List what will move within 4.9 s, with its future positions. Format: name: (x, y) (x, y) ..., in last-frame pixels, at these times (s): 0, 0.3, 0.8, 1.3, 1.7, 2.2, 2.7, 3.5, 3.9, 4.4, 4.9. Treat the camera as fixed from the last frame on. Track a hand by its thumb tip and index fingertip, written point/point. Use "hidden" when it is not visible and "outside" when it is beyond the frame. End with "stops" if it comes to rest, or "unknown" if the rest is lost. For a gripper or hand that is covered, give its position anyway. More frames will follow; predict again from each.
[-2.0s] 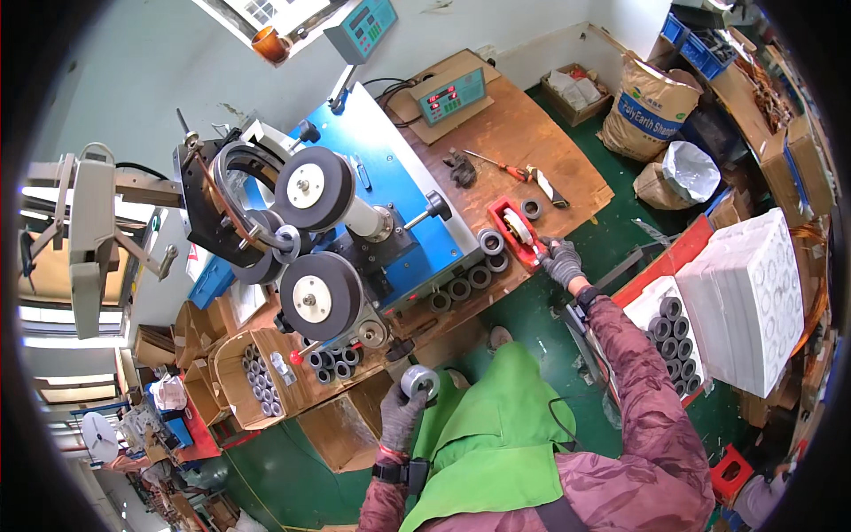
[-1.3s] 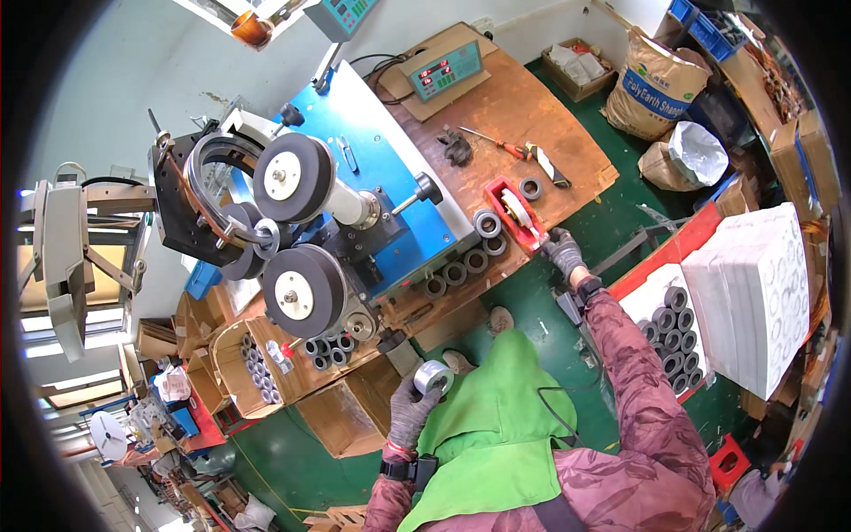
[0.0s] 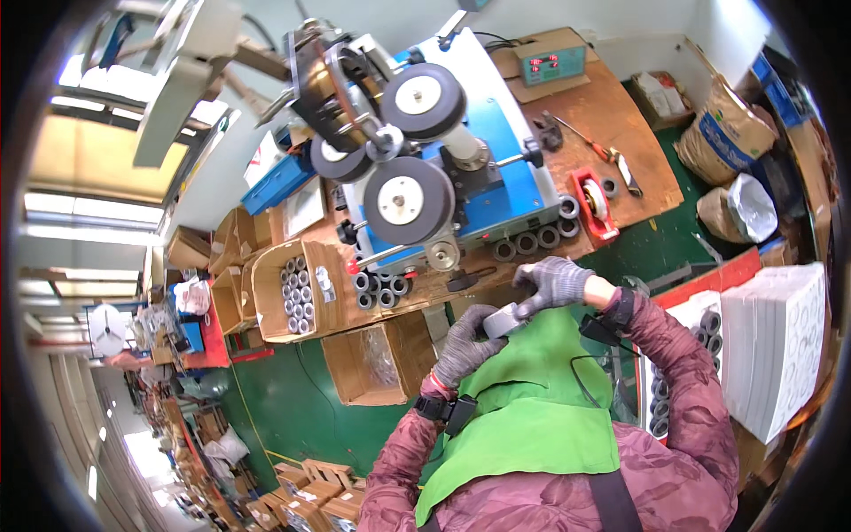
silver tape-wrapped ring core: (503, 321) (473, 314) (366, 298) (322, 313) (335, 324) hidden hidden hidden hidden hidden hidden
left hand: (503, 342)/(498, 315) (481, 332)/(475, 309) (369, 309)/(370, 294) (337, 312)/(338, 312) (324, 328)/(325, 325) (333, 327)/(337, 327) (382, 292)/(388, 289) (529, 300)/(544, 293) (613, 350)/(630, 347) (616, 330)/(635, 330) (609, 297)/(629, 297)
right hand: (521, 314)/(522, 279) (489, 319)/(463, 297) (526, 309)/(524, 290) (664, 353)/(664, 347) (644, 384)/(643, 376) (626, 387)/(627, 380) (588, 389)/(601, 387) (558, 457)/(560, 457) (558, 477)/(554, 476) (524, 479)/(521, 477) (548, 481)/(545, 477)

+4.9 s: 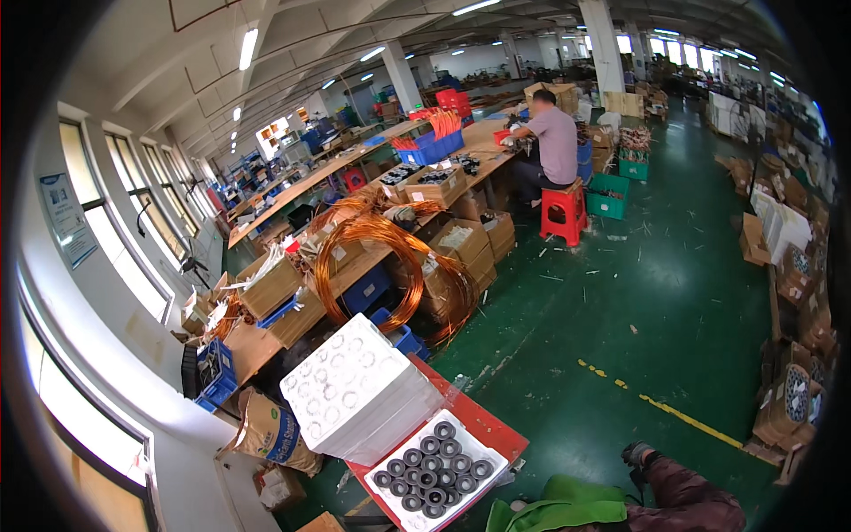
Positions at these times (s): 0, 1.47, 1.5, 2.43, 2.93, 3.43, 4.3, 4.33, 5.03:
left hand: outside/(426, 521) outside outside outside outside outside outside outside outside
right hand: (621, 458)/(621, 460) (539, 439)/(539, 438) (539, 443)/(537, 442) outside/(436, 530) (419, 530)/(406, 519) outside/(410, 522) stops

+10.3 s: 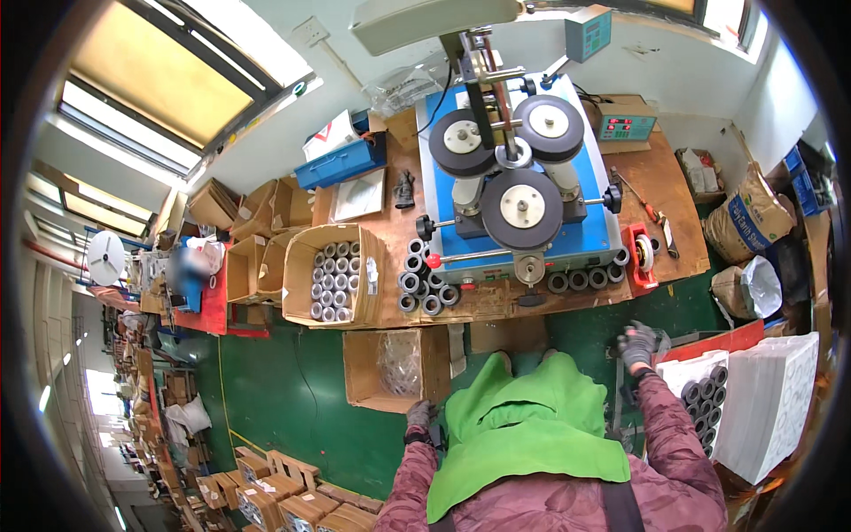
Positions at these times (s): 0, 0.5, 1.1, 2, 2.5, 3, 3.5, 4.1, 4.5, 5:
left hand: (428, 402)/(431, 401) (388, 424)/(390, 424) (385, 409)/(388, 409) (443, 347)/(444, 346) (483, 336)/(485, 335) (457, 354)/(459, 353) (467, 285)/(478, 290) (471, 274)/(486, 284) (493, 271)/(503, 288) (464, 260)/(480, 267)
right hand: (620, 340)/(627, 327) (547, 325)/(553, 312) (536, 322)/(547, 307) (615, 381)/(617, 387) (647, 345)/(649, 345) (637, 328)/(640, 328) (639, 347)/(640, 347) (659, 377)/(666, 378) (641, 381)/(668, 375) (639, 384)/(662, 375)

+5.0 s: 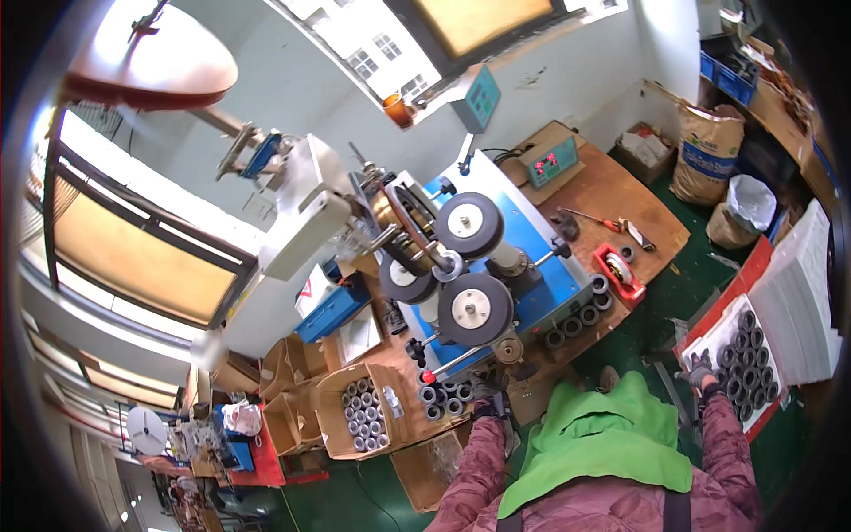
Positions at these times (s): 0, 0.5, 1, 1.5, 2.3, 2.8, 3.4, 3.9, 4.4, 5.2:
swing-arm roller with red-knob lever: (473, 310) (473, 310) (473, 310) (473, 310) (473, 310) (473, 310) (473, 310) (473, 310) (481, 308) (457, 373)
left hand: (466, 354)/(484, 352) (468, 372)/(487, 367) (468, 372)/(486, 367) (461, 379)/(479, 367) (466, 372)/(483, 368) (469, 370)/(487, 362) (463, 381)/(481, 372) (466, 387)/(477, 376) (452, 371)/(445, 363) (492, 311)/(492, 298)
right hand: (674, 378)/(694, 355) (674, 373)/(688, 356) (676, 374)/(691, 355) (669, 371)/(688, 352) (671, 372)/(690, 352) (676, 371)/(692, 356) (677, 330)/(685, 315) (598, 309)/(593, 293) (478, 264)/(481, 272) (470, 262)/(472, 274)

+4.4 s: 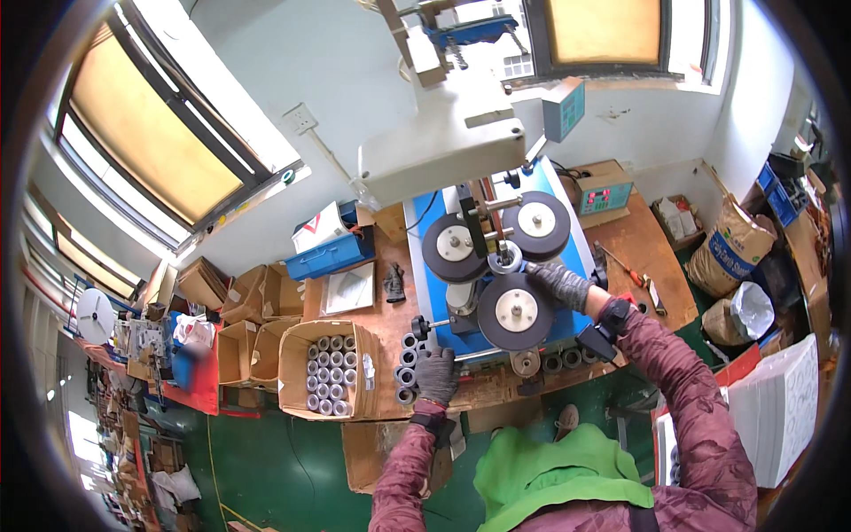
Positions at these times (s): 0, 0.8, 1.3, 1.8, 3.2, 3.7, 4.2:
silver tape-wrapped ring core: (505, 257) (512, 255) (514, 254) (521, 295) hidden hidden hidden
dark gray ring core: hidden hidden hidden hidden (693, 470) (695, 452) (529, 317)
swing-arm roller with red-knob lever: (516, 313) (472, 374) stops
left hand: (452, 364)/(448, 353) (533, 321)/(535, 307) (494, 253)/(505, 252) (527, 289)/(521, 282) (453, 400)/(446, 404) (441, 404)/(442, 404) (390, 436)/(387, 431)
right hand: (527, 267)/(524, 277) (519, 262)/(514, 275) (503, 243)/(506, 237) (515, 276)/(512, 269) (684, 468)/(700, 467) (678, 456)/(696, 445) (533, 328)/(536, 300)

